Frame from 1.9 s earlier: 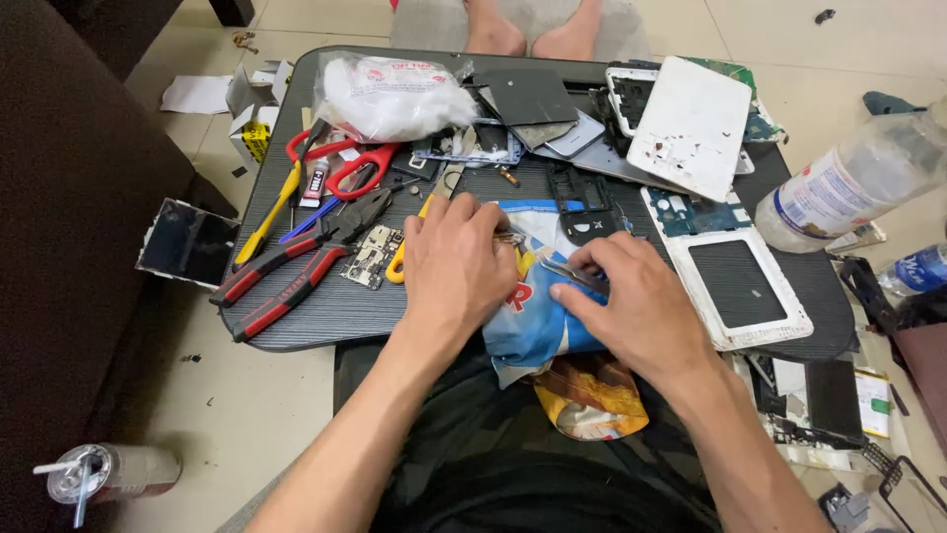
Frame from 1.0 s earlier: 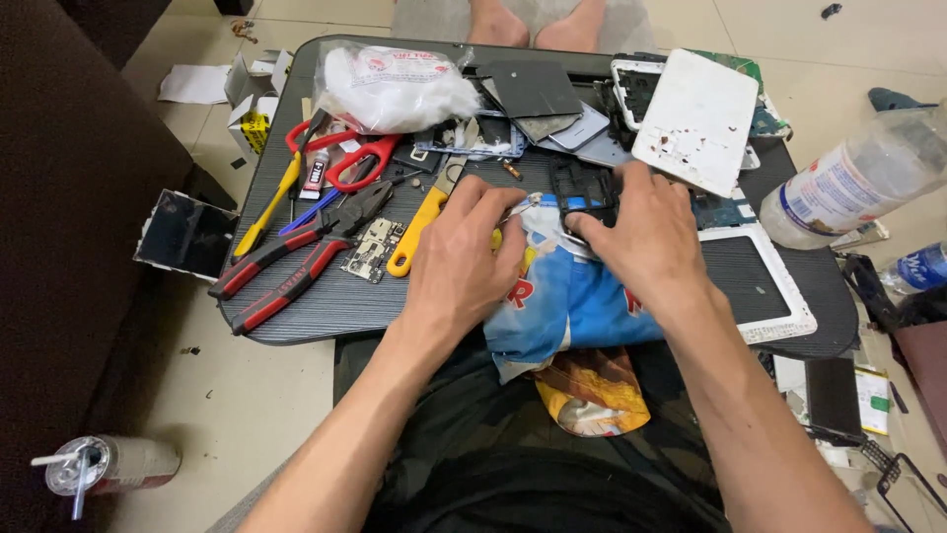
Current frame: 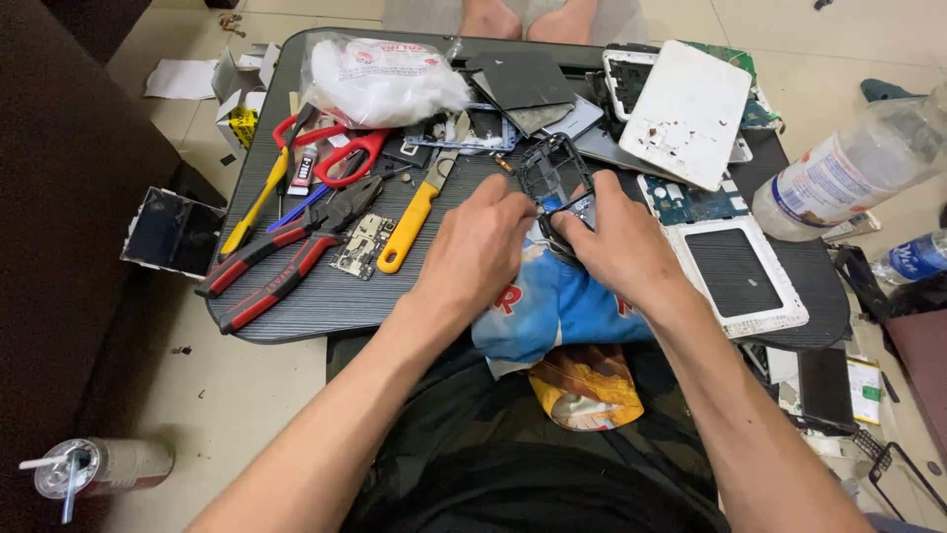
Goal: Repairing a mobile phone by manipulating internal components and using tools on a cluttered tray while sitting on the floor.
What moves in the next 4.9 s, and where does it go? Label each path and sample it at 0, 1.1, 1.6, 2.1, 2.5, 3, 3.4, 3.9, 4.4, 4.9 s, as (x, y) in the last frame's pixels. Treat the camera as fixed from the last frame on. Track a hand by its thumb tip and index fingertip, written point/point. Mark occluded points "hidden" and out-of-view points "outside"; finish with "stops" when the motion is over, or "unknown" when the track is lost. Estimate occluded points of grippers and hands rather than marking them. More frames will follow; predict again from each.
left hand: (522, 217)/(531, 215) (521, 217)/(524, 225) (514, 211)/(516, 212) (528, 216)/(525, 222) (519, 215)/(517, 221) (515, 216)/(517, 223) (516, 216)/(517, 228) (511, 214)/(510, 235) (514, 216)/(512, 228) (518, 215)/(518, 219)
right hand: (572, 215)/(587, 203) (561, 211)/(585, 202) (557, 213)/(588, 208) stops

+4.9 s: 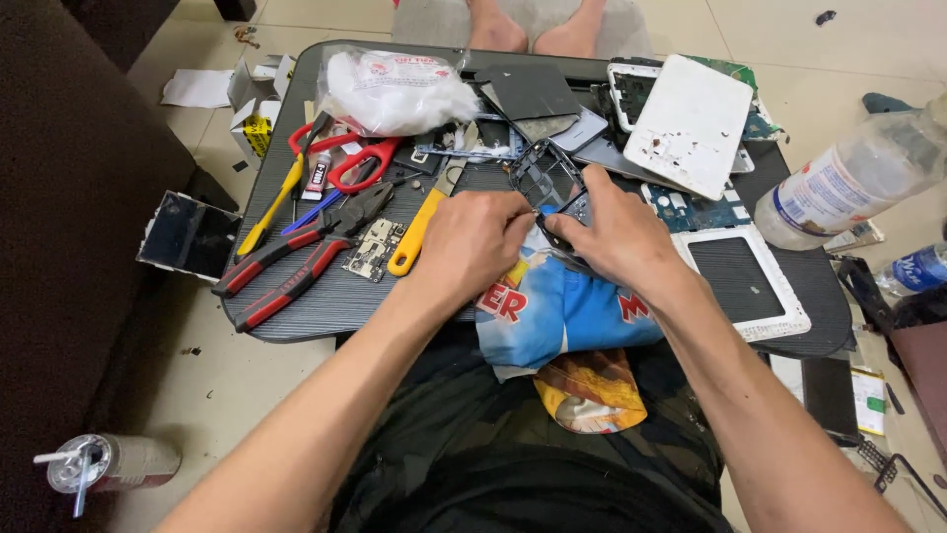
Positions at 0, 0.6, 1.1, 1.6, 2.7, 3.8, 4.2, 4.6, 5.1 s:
left hand: (522, 217)/(523, 222) (514, 219)/(527, 222) (518, 218)/(520, 225) (522, 214)/(521, 222) (511, 205)/(505, 212) stops

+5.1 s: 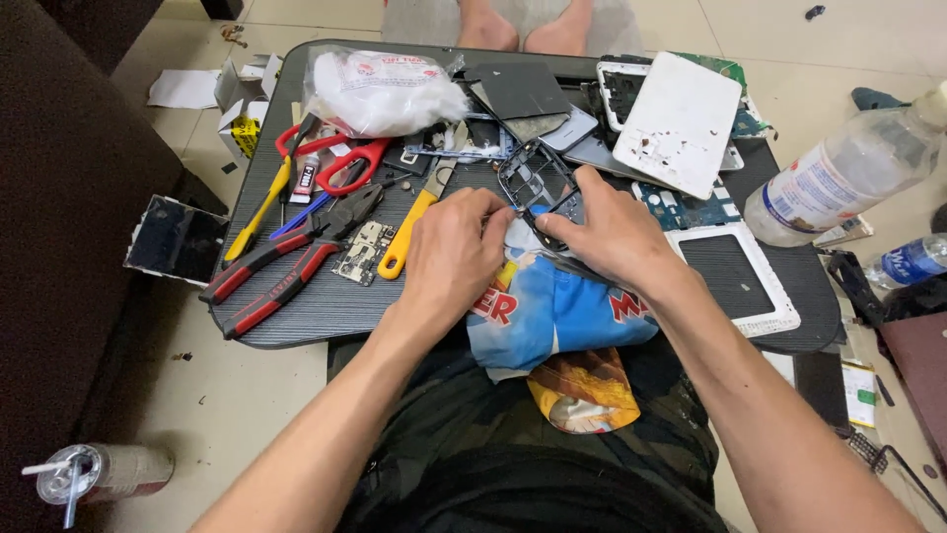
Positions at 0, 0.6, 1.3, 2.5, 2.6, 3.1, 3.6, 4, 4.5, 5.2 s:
black phone inner frame: (542, 188) (544, 191) (541, 187) (545, 186) (544, 186) (546, 190) (542, 197) (543, 199) (543, 201) (550, 206)
left hand: (501, 211)/(502, 217) (508, 222)/(509, 228) (507, 209)/(509, 223) (512, 209)/(510, 216) (515, 217)/(518, 223) (514, 215)/(517, 217) (510, 234)/(513, 235) (494, 214)/(497, 216) (498, 226)/(499, 225) (498, 223)/(499, 227)
right hand: (548, 218)/(572, 203) (550, 215)/(574, 206) (553, 212)/(572, 202) (556, 213)/(575, 206) (556, 213)/(574, 203) (556, 214)/(577, 208) (552, 221)/(569, 210) (551, 227)/(572, 220) (552, 232)/(571, 226) (546, 207)/(576, 184)

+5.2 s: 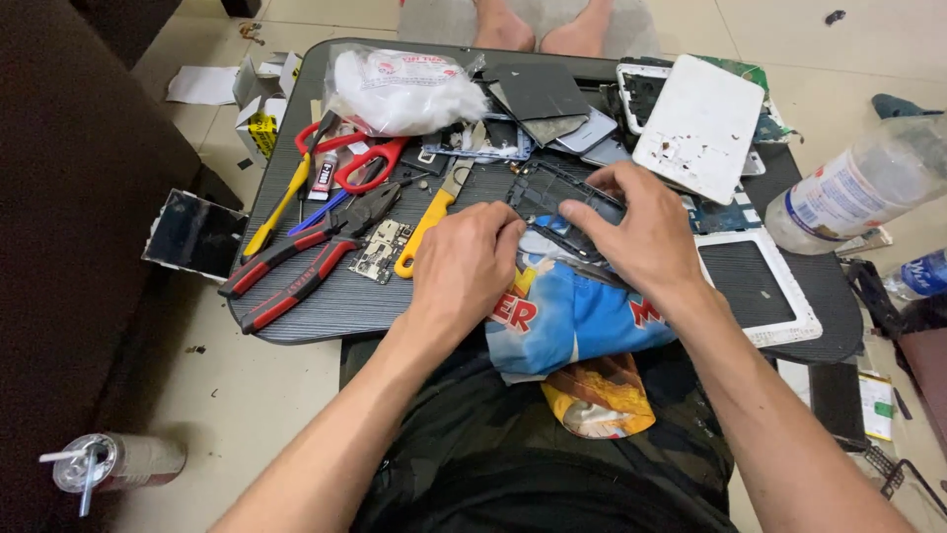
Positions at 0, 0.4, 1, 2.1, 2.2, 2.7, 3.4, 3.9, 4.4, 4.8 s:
black phone inner frame: (567, 206) (561, 201) (559, 206) (552, 199) (552, 199) (550, 202) stops
small thin metal tool: (525, 224) (526, 224) (525, 222) (507, 209) (507, 209) (519, 219) (521, 221) (512, 217) stops
left hand: (514, 222)/(515, 225) (515, 223)/(516, 227) (516, 221)/(516, 227) (500, 206)/(499, 215) (501, 211)/(498, 219) (507, 220)/(507, 225) (513, 224)/(517, 219) (497, 216)/(501, 216) (503, 225)/(500, 229) (504, 228)/(498, 230)
right hand: (562, 206)/(593, 185) (572, 186)/(581, 179) (578, 194)/(580, 189) (539, 221)/(552, 167) (540, 221)/(550, 169) (526, 230)/(546, 194) (537, 222)/(546, 222) (541, 215)/(558, 175) (533, 226)/(555, 172) (532, 226)/(553, 170)

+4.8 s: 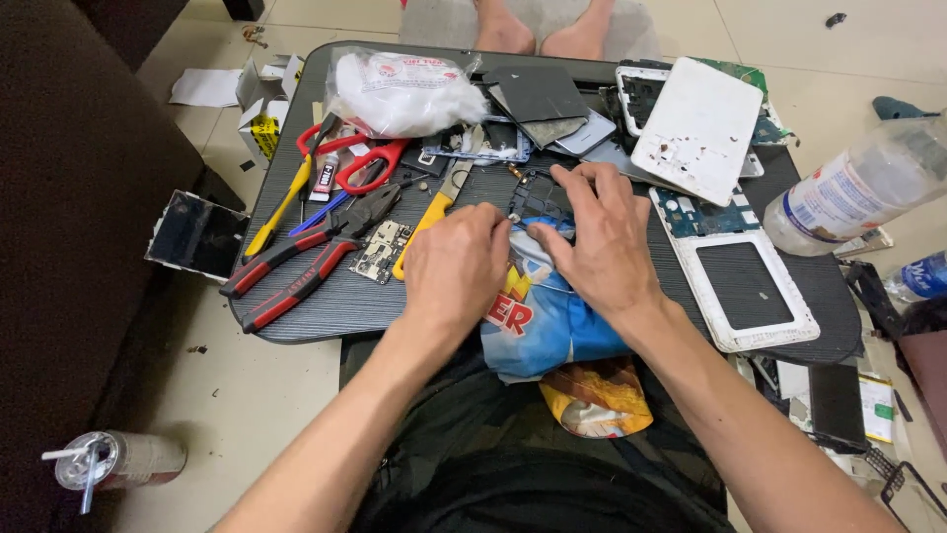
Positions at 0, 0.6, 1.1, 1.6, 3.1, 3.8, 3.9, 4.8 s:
left hand: (504, 227)/(498, 229) (508, 232)/(505, 236) (506, 212)/(503, 217) (501, 210)/(496, 209) (502, 210)/(498, 220) (499, 217)/(493, 229) (497, 219)/(488, 233) (497, 207)/(493, 211)

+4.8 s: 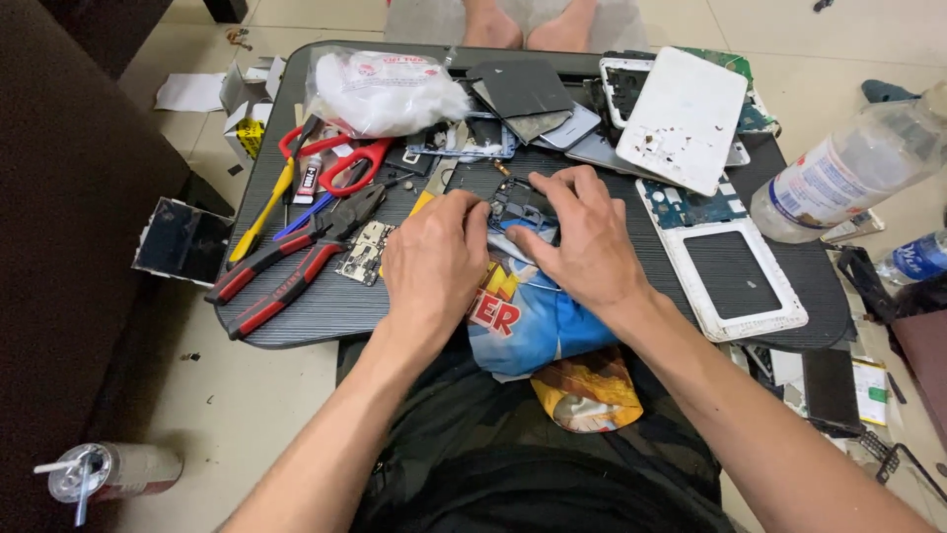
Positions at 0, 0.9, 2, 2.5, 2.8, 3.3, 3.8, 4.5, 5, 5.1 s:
black phone inner frame: (525, 206) (528, 208) (526, 209) (527, 208) (527, 209) (526, 210) (526, 209) (558, 225) (555, 239) (552, 240)
small thin metal tool: (487, 206) (496, 196) (497, 198) (498, 200) (495, 192) (493, 200) (494, 190) (473, 189) (498, 218) (504, 223)
left hand: (480, 208)/(477, 212) (488, 207)/(482, 217) (489, 207)/(481, 217) (493, 208)/(484, 218) (487, 197)/(484, 210) (484, 203)/(480, 216) (484, 199)/(480, 212) (468, 192)/(471, 193) (495, 222)/(494, 224) (499, 227)/(498, 229)
right hand: (511, 231)/(531, 178) (511, 233)/(530, 178) (510, 235)/(529, 179) (510, 235)/(529, 180) (510, 237)/(527, 181) (510, 237)/(527, 182) (508, 240)/(522, 184) (542, 226)/(558, 220) (529, 256)/(546, 216) (526, 258)/(543, 213)

